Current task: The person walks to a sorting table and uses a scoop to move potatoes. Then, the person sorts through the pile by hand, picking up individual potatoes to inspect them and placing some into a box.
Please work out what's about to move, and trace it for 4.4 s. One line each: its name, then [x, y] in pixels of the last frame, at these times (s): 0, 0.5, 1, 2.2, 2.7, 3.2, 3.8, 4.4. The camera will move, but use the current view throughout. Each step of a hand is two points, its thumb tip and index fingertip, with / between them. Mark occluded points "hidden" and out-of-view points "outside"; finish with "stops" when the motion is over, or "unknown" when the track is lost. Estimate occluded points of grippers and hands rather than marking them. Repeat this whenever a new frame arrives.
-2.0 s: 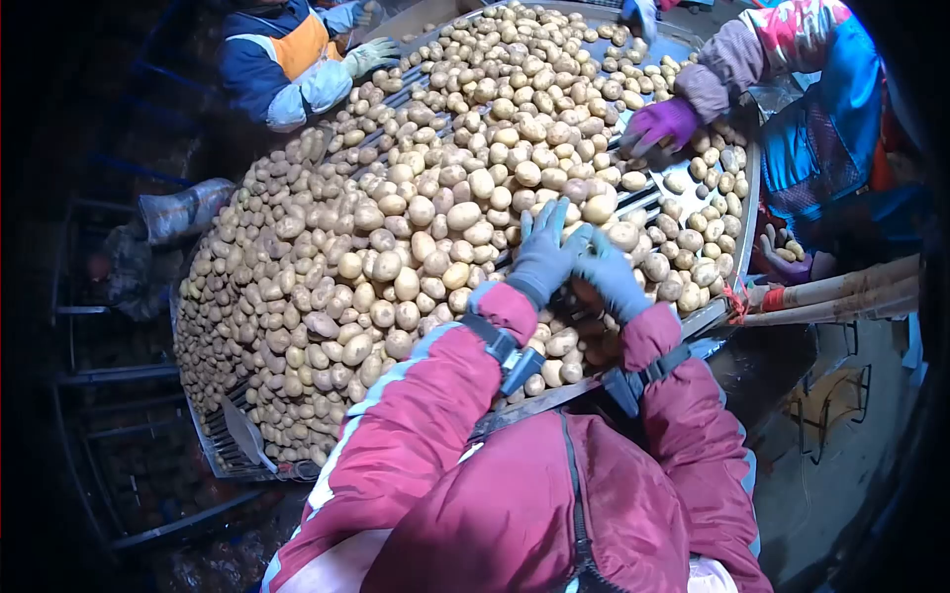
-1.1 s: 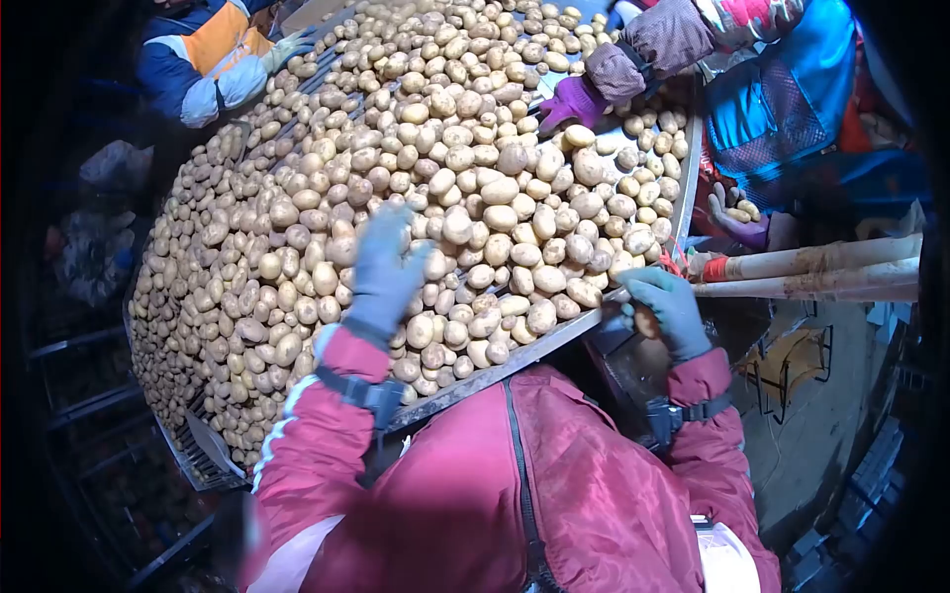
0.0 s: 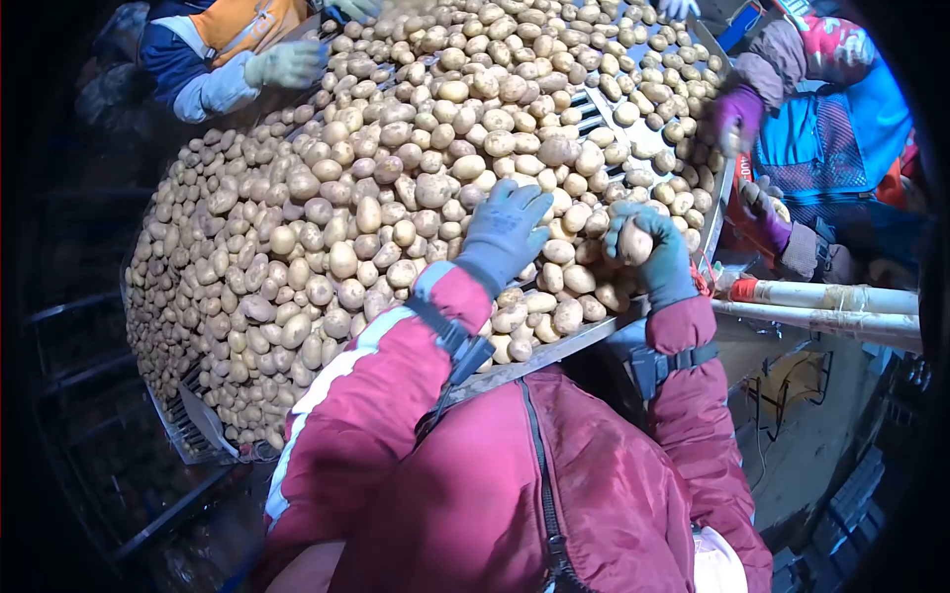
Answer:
oval tan potato: [634, 242] [568, 318] [644, 371] hidden hidden hidden hidden hidden
oval tan potato: hidden hidden hidden [542, 243] [513, 322] hidden hidden hidden
pale yellow potato: hidden hidden hidden [443, 320] [448, 323] [423, 287] [489, 304] [509, 260]
left hand: [541, 228]/[544, 200] [508, 231]/[510, 216] [354, 258]/[339, 237] [416, 305]/[415, 279] [449, 327]/[442, 298] [419, 308]/[423, 288] [505, 337]/[506, 297] [515, 264]/[510, 248]
right hand: [636, 218]/[617, 211] [564, 274]/[544, 264] [657, 318]/[645, 323] [544, 213]/[523, 218] [497, 292]/[488, 270] [466, 288]/[477, 251] [667, 365]/[667, 344] [603, 312]/[593, 300]

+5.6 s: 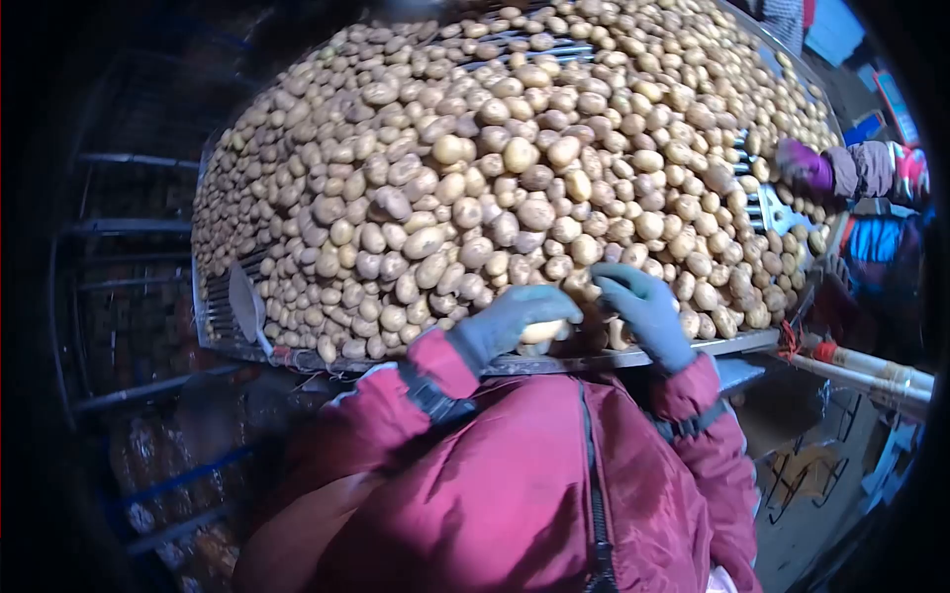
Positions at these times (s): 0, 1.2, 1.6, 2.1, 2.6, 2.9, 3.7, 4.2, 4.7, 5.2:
small yellow potato: hidden [545, 321] [662, 372] hidden hidden hidden hidden hidden hidden hidden
oblong pale potato: [543, 329] [436, 241] [650, 334] hidden hidden hidden hidden hidden hidden hidden
left hand: [562, 323]/[573, 317] [447, 258]/[440, 226] [613, 292]/[623, 279] [739, 373]/[741, 373] [591, 296]/[594, 297] [548, 298]/[559, 292] [502, 288]/[515, 283] [503, 291]/[515, 289] [510, 294]/[521, 287] [511, 296]/[524, 288]
right hand: [607, 288]/[600, 274] [529, 296]/[514, 285] [672, 334]/[649, 317] [784, 451]/[789, 429] unknown

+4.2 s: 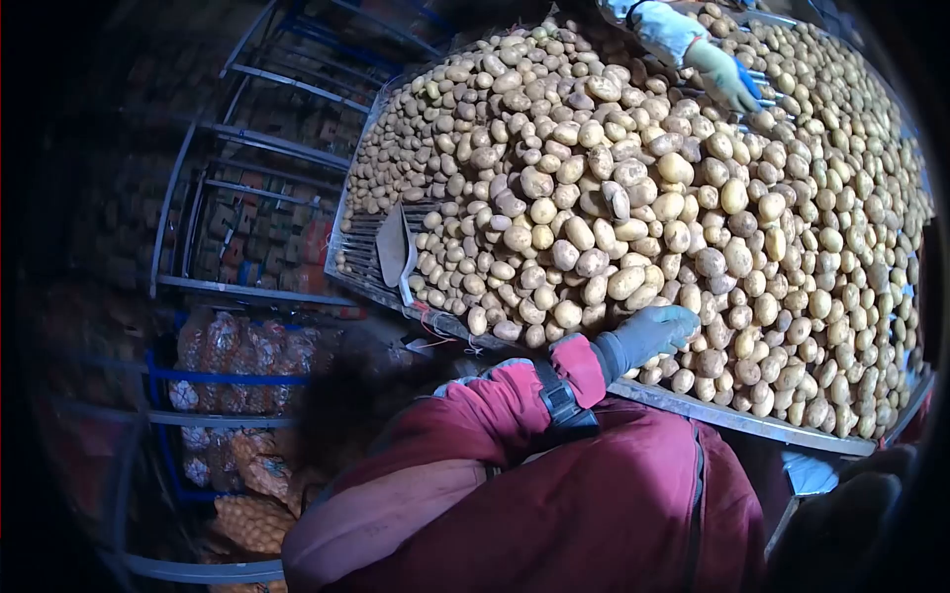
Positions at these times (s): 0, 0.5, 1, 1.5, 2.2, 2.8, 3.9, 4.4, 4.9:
reddish brown potato: hidden hidden hidden hidden hidden [688, 293] [783, 509] hidden hidden
left hand: [691, 324]/[697, 326] [696, 329]/[702, 326] [696, 331]/[704, 327] [699, 328]/[706, 325] [638, 202]/[621, 175] [676, 271]/[675, 245] [774, 396]/[793, 371] [784, 401]/[800, 380] [748, 299]/[757, 273]
right hand: [784, 503]/[807, 523] [791, 488]/[821, 509] [784, 481]/[819, 507] [782, 462]/[823, 489] [721, 357]/[740, 353] [696, 276]/[686, 263] [805, 496]/[797, 489] [756, 579]/[759, 572] [798, 298]/[792, 294]

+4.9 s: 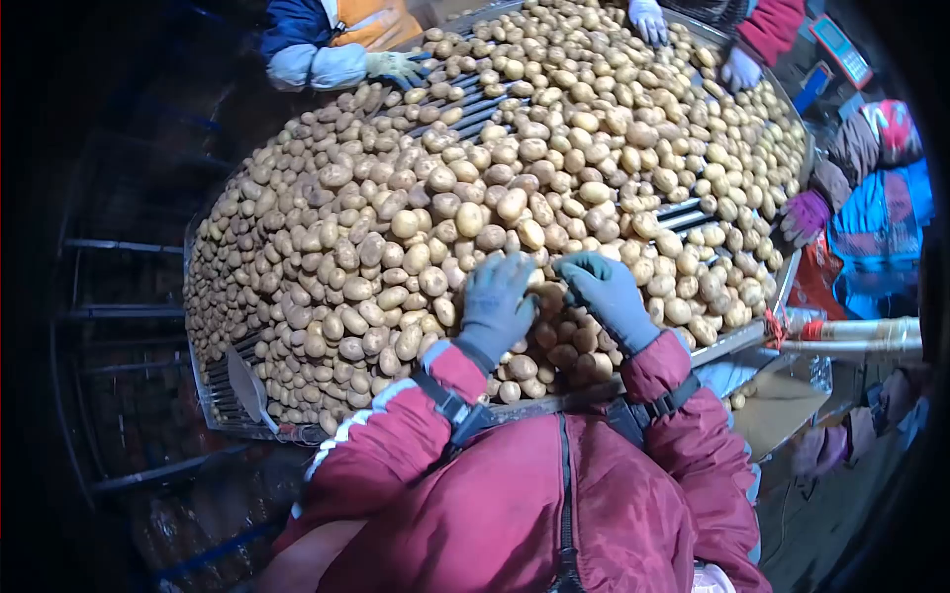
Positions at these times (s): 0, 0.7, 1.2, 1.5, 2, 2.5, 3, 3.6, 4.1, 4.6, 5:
oval yellow potato: hidden hidden [466, 220] [532, 287] [728, 419] hidden hidden hidden hidden hidden hidden
pale yellow potato: hidden hidden [415, 255] [501, 264] [727, 390] hidden hidden hidden hidden hidden hidden
small oval potato: hidden hidden hidden hidden hidden hidden [554, 361] [541, 368] [578, 335] [621, 294] [738, 437]
long yellow potato: hidden hidden hidden hidden hidden hidden hidden [552, 271] [552, 271] [591, 254] [745, 392]
left hand: [525, 297]/[522, 271] [492, 247]/[480, 215] [409, 264]/[417, 246] [513, 274]/[500, 237] [484, 278]/[480, 253] [580, 319]/[572, 274] [426, 354]/[409, 324] [483, 295]/[468, 265] [468, 296]/[458, 283] [442, 289]/[431, 270] [380, 278]/[346, 256]
right hand: [567, 273]/[563, 271] [497, 195]/[510, 191] [461, 198]/[454, 206] [517, 253]/[501, 250] [744, 388]/[734, 374] [636, 332]/[619, 323] [538, 351]/[529, 355] [512, 352]/[498, 343] [579, 287]/[568, 279] [597, 269]/[586, 240] [747, 408]/[747, 385]

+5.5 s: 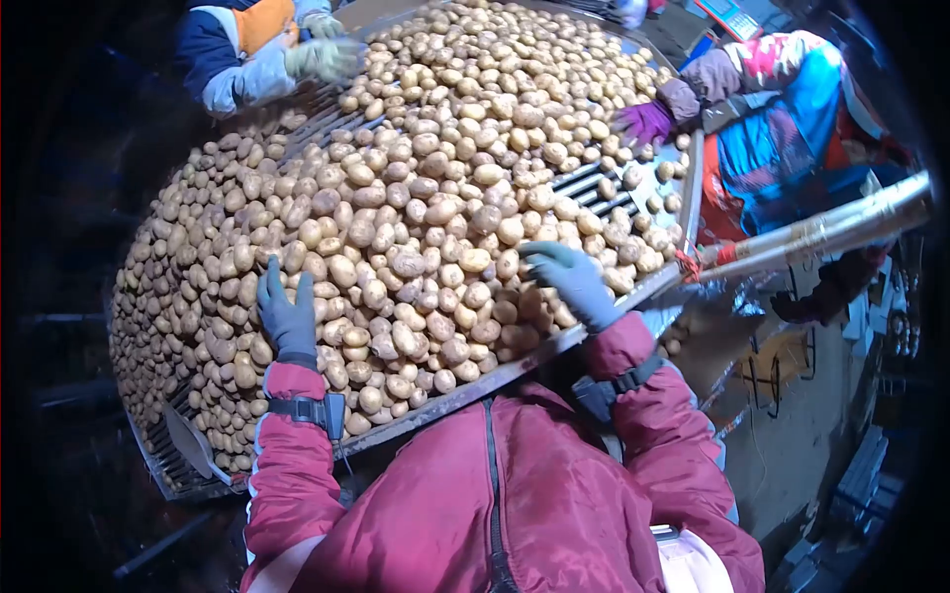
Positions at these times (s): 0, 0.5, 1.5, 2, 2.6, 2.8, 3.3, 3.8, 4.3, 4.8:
large blemished potato: hidden hidden hidden hidden [538, 214] [507, 238] [506, 225] [511, 289] hidden hidden
left hand: [308, 279]/[274, 258] [378, 169]/[369, 163] [427, 226]/[401, 199] [491, 237]/[464, 200] [394, 199]/[379, 177] [446, 194]/[436, 163] [416, 134]/[412, 130] [505, 264]/[505, 239] [400, 200]/[396, 188] [419, 157]/[401, 151]
right hand: [534, 268]/[527, 250] [403, 269]/[384, 246] [566, 194]/[555, 195] [578, 135]/[586, 114] [535, 181]/[521, 190] [497, 210]/[479, 205] [518, 194]/[492, 202] [532, 238]/[503, 249] [705, 332]/[703, 315] [562, 221]/[549, 219]

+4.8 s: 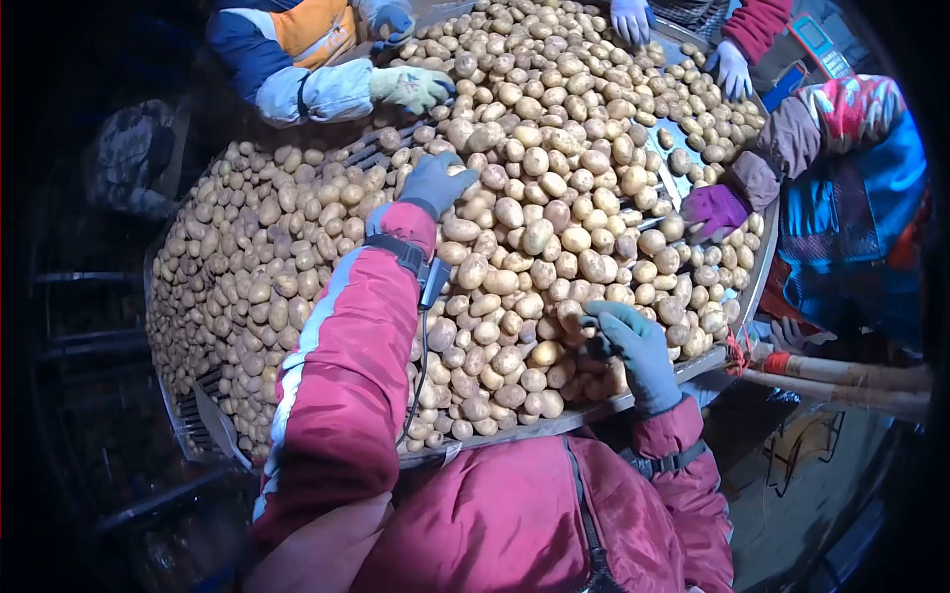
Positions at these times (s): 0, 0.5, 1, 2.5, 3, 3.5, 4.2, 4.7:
small tan potato: hidden [525, 302] [545, 348] [535, 441] hidden hidden hidden hidden
large tan potato: hidden [408, 253] [485, 288] [510, 398] hidden hidden hidden hidden
small yellow potato: hidden hidden hidden hidden hidden [528, 397] [497, 427] [540, 410]
left hand: [467, 183]/[450, 172] [415, 273]/[399, 251] [474, 312]/[462, 285] [444, 370]/[456, 362] [554, 295]/[552, 265] [402, 344]/[389, 317] [313, 377]/[281, 362] [368, 358]/[344, 340]
right hand: [608, 316]/[596, 304] [517, 273]/[503, 285] [524, 321]/[504, 325] [520, 405]/[504, 383] [736, 450]/[736, 433] [522, 376]/[510, 370] [470, 410]/[454, 398] [447, 434]/[423, 385]

